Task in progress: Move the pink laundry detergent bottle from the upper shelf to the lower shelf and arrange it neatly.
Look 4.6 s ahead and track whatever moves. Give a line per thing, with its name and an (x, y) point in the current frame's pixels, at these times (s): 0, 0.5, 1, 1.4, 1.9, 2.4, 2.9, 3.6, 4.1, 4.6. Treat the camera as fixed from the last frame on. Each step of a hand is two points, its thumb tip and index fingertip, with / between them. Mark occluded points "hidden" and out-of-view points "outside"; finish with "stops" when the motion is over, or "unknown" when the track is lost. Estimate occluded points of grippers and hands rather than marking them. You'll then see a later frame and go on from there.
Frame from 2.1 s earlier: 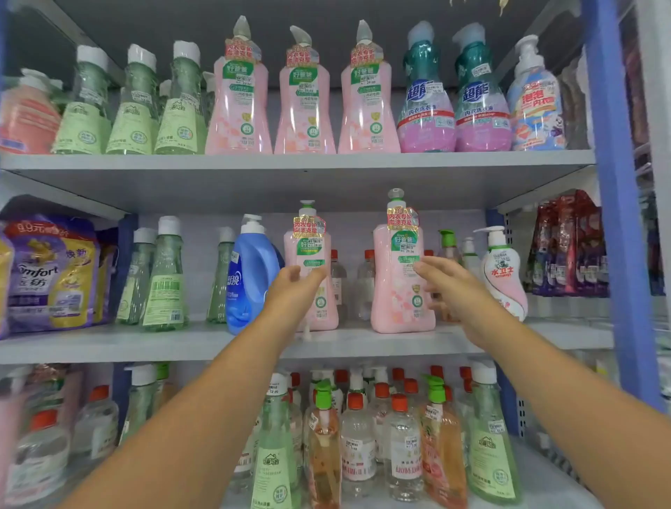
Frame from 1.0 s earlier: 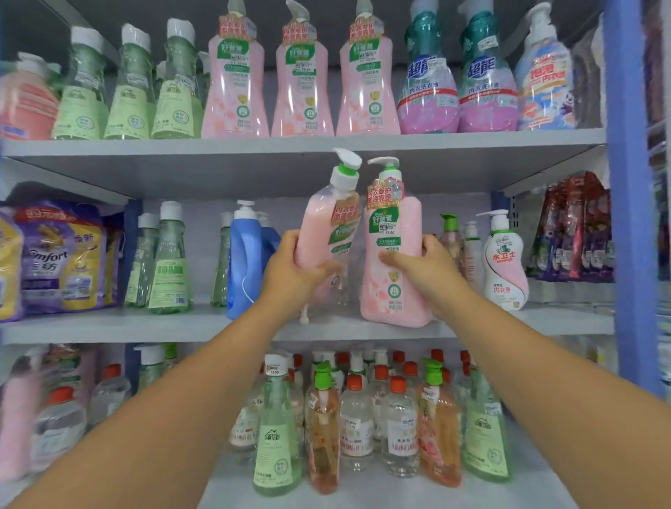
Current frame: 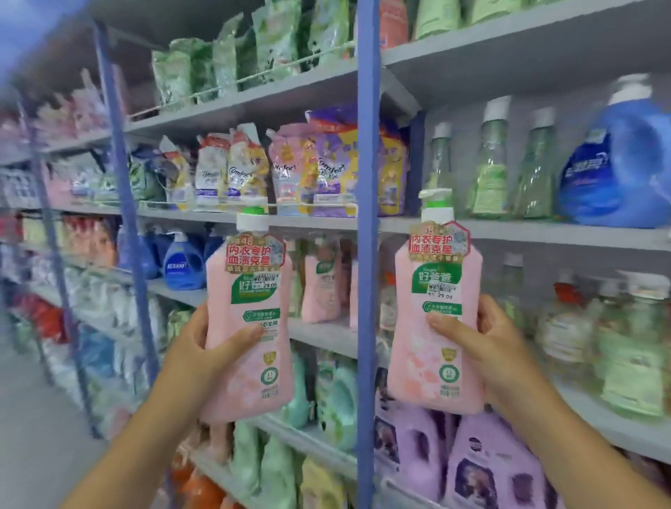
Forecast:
pink pump detergent bottle: (250, 323) (201, 307) (236, 281) (255, 276) (265, 279) (296, 283) (298, 283) (298, 284) (288, 278) (264, 276)
pink pump detergent bottle: (436, 313) (284, 301) (296, 275) (303, 273) (258, 244) stops
pink pump detergent bottle: (321, 283) (321, 283) (321, 283) (321, 283) (321, 283) (321, 283) (321, 283) (321, 283) (321, 283) (303, 276)
green pump detergent bottle: hidden (289, 284) (289, 284) (289, 284) (289, 284) (286, 278) (256, 270) (250, 247) stops
orange bottle with green pump: hidden (313, 275) (313, 275) (313, 275) (313, 275) (313, 275) (313, 275) (297, 259) (265, 243) (265, 243)
left hand: (260, 329)/(247, 308) (207, 309)/(205, 299) (242, 287)/(236, 279) (256, 287)/(253, 277) (267, 288)/(272, 280) (294, 289)/(291, 267) (269, 280)/(255, 261) (314, 273)/(320, 271) (285, 297)/(294, 279) (264, 295)/(265, 275)
right hand: (430, 321)/(440, 298) (298, 315)/(316, 298) (312, 299)/(324, 284) (326, 292)/(343, 288) (257, 281)/(277, 272) (299, 282)/(306, 271) (299, 284)/(308, 273) (301, 287)/(310, 273) (292, 281)/(297, 268) (289, 282)/(318, 272)

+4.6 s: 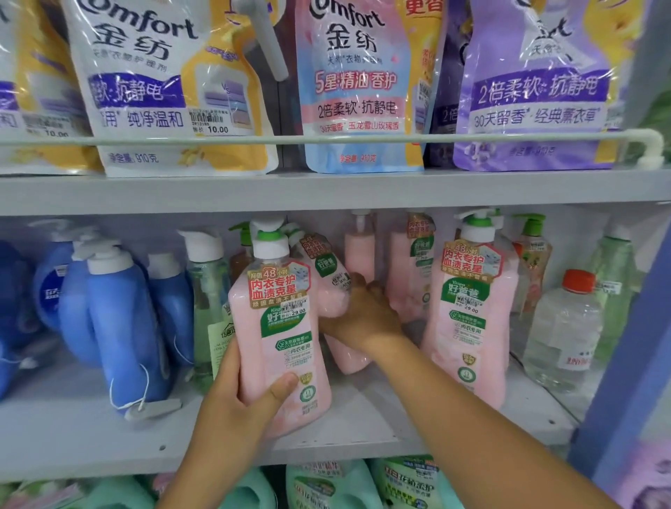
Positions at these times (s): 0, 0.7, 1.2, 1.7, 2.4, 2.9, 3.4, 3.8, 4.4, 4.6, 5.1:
pink pump detergent bottle: (279, 336) (248, 331) stops
pink pump detergent bottle: (471, 313) (471, 313) (439, 312) (363, 319) (346, 312) (337, 309) (337, 307) (339, 307) (348, 313) (354, 315) (368, 317)
pink pump detergent bottle: (333, 299) (322, 295) (322, 259) stops
pink pump detergent bottle: (504, 252) (504, 252) (504, 252) (483, 295) (423, 301) (397, 298) (397, 298) (397, 298) (464, 294) (457, 292) (449, 285)
pink pump detergent bottle: (411, 268) (411, 268) (411, 268) (411, 268) (419, 265) (424, 263) (437, 266) stops
left hand: (292, 380)/(268, 328) (261, 378)/(210, 333) (426, 337)/(398, 301) (364, 337)/(353, 308) (362, 329)/(328, 296) (354, 347)/(305, 302) (356, 348)/(306, 300) (356, 344)/(307, 297) (356, 348)/(317, 297) (353, 351)/(330, 305) (365, 348)/(350, 301)
right hand: (308, 320)/(344, 282) (328, 325)/(354, 302) (442, 330)/(452, 303) (456, 298)/(497, 279) (412, 315)/(424, 291) (424, 259)/(450, 253) (400, 288)/(449, 264) (426, 287)/(431, 281) (453, 310)/(481, 276) (450, 300)/(473, 285) (423, 329)/(463, 289)

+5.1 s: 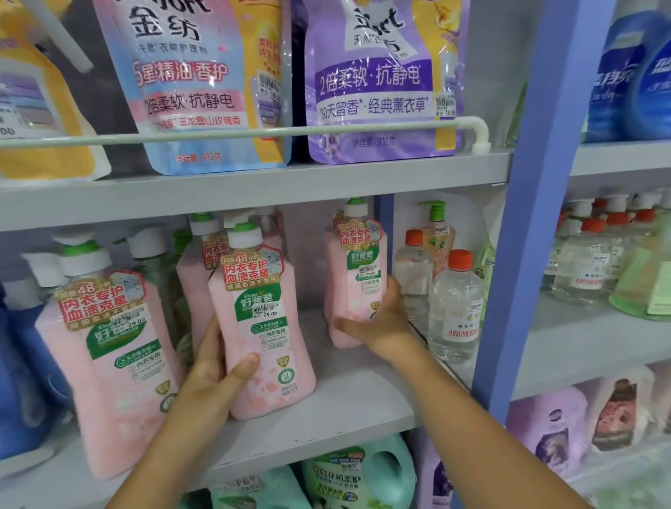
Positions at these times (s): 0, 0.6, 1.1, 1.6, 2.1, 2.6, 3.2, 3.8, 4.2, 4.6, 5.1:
pink pump detergent bottle: (260, 323) (340, 313) (388, 291) (380, 291) (379, 289) (358, 279) (358, 279) (358, 279) (358, 279) (358, 279) (376, 291)
pink pump detergent bottle: (201, 283) (201, 283) (228, 301) (235, 294) (298, 316) (355, 327) (389, 325) (390, 327) (350, 329) (279, 317) (288, 292)
pink pump detergent bottle: (356, 278) (343, 268) stops
pink pump detergent bottle: (272, 236) (272, 236) (272, 236) (272, 236) (272, 236) (272, 236) (276, 279) (289, 278) (284, 277) hidden hidden
left hand: (259, 355)/(241, 308) (343, 348)/(321, 296) (262, 336)/(213, 283) (247, 317)/(210, 312) (314, 347)/(271, 321) (327, 373)/(335, 336) (290, 288)/(264, 288) (284, 287)/(282, 279) (254, 289)/(255, 279) (309, 364)/(263, 305) (305, 331)/(271, 293)
right hand: (332, 325)/(373, 279) (368, 314)/(390, 290) (357, 323)/(402, 280) (351, 324)/(400, 282) (353, 322)/(400, 278) (323, 364)/(380, 290) (358, 364)/(412, 293) (363, 363)/(420, 290) (315, 367)/(386, 297) (343, 336)/(339, 292) (354, 351)/(390, 307)

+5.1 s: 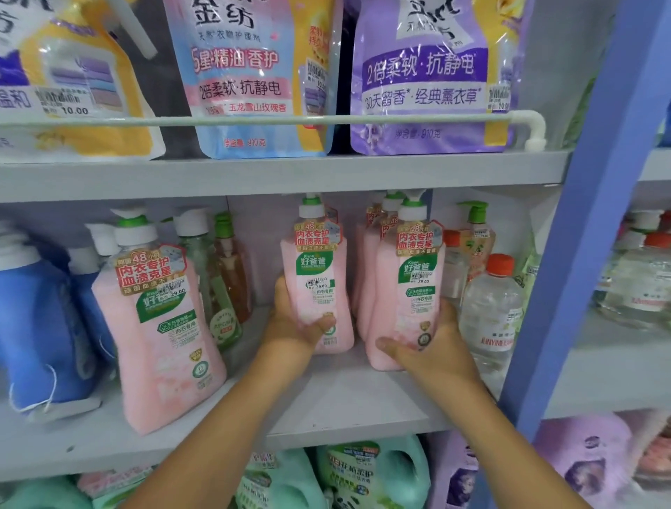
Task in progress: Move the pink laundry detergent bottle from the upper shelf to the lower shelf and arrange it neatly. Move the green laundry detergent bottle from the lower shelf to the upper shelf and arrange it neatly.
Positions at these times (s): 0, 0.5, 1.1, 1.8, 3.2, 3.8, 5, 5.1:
pink pump detergent bottle: (157, 327) (157, 327) (157, 327) (285, 308) (318, 290) (318, 290) (318, 290) hidden
green pump detergent bottle: (106, 257) (106, 257) (106, 257) (106, 257) (132, 306) (89, 343) hidden hidden
green pump detergent bottle: (210, 283) (210, 283) (210, 283) (210, 283) (210, 283) (182, 305) hidden hidden
left hand: (331, 322)/(301, 281) (333, 315)/(309, 275) (273, 313)/(250, 285) (291, 346)/(277, 314) (178, 309)/(107, 298) (146, 347)/(121, 332) unknown
right hand: (378, 347)/(419, 307) (367, 340)/(414, 300) (388, 342)/(420, 298) (383, 342)/(415, 301) (340, 356)/(350, 337) (157, 291)/(187, 275) unknown

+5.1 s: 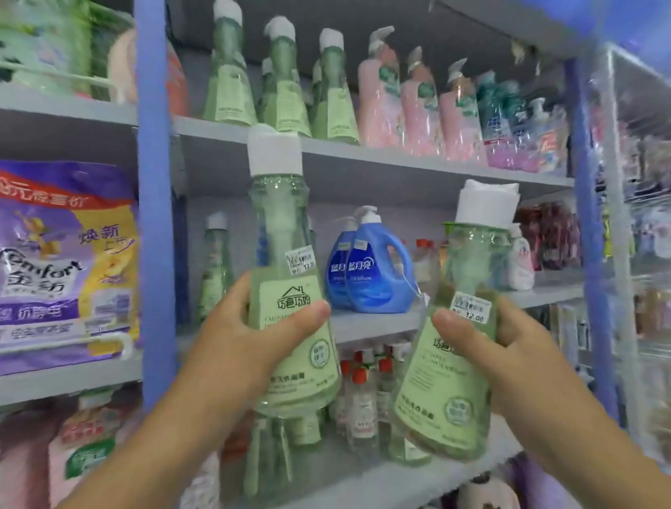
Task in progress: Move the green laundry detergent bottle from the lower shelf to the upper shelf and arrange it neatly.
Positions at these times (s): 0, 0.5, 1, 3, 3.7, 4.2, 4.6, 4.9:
green pump detergent bottle: (288, 283) (342, 256) (356, 266) (364, 258) stops
green pump detergent bottle: (459, 327) (451, 245) (434, 258) hidden hidden hidden hidden hidden
green pump detergent bottle: (215, 273) (215, 273) (215, 273) (223, 273) (218, 274) (218, 273) (232, 267) (232, 267)
green pump detergent bottle: hidden (284, 263) (284, 263) (270, 272) (258, 274) (254, 273) stops
green pump detergent bottle: (314, 256) (314, 256) (314, 256) (314, 256) (314, 256) (314, 256) (315, 266) (299, 266)
left hand: (326, 317)/(307, 288) (363, 259)/(344, 253) (370, 265)/(345, 261) (237, 264)/(212, 261) (228, 259)/(206, 260) (226, 256)/(199, 255) (263, 250)/(236, 245) (263, 264)/(243, 253)
right hand: (440, 326)/(432, 301) (430, 233)/(438, 233) (420, 243)/(419, 250) (255, 259)/(266, 256) (248, 250)/(249, 250) (253, 236)/(267, 237) (299, 239)/(297, 240) (283, 240)/(284, 232)

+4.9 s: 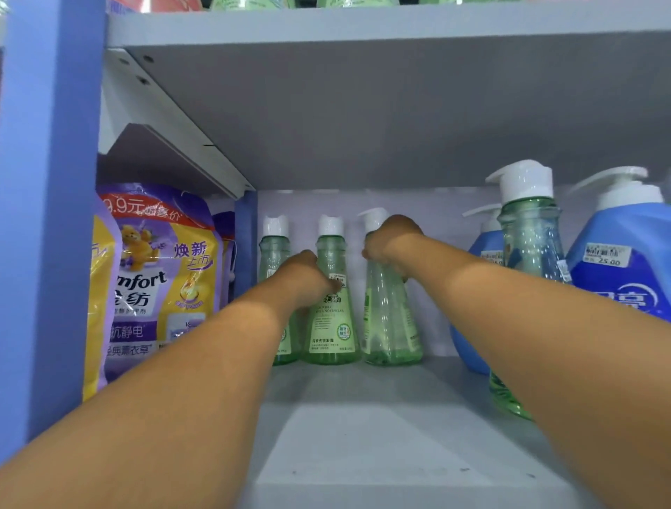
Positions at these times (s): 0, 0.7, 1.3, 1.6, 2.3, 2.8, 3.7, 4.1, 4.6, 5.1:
green pump detergent bottle: (530, 283) (530, 283) (530, 283) (566, 302) (304, 305) (255, 301) stops
green pump detergent bottle: hidden outside outside outside outside (372, 290) (332, 299) stops
left hand: (345, 284)/(320, 267) (344, 287)/(321, 269) (483, 226)/(468, 239) (598, 277)/(513, 259) (354, 288)/(296, 262) (294, 290)/(251, 279) (296, 309)/(252, 299) (288, 336)/(243, 321) (289, 333)/(247, 326) (286, 326)/(243, 322)
right hand: (376, 248)/(379, 235) (368, 258)/(397, 244) (611, 142)/(591, 164) outside outside (341, 253)/(355, 260) (312, 306)/(323, 299) (309, 344)/(315, 323) (309, 342)/(312, 319) (310, 351)/(311, 327)

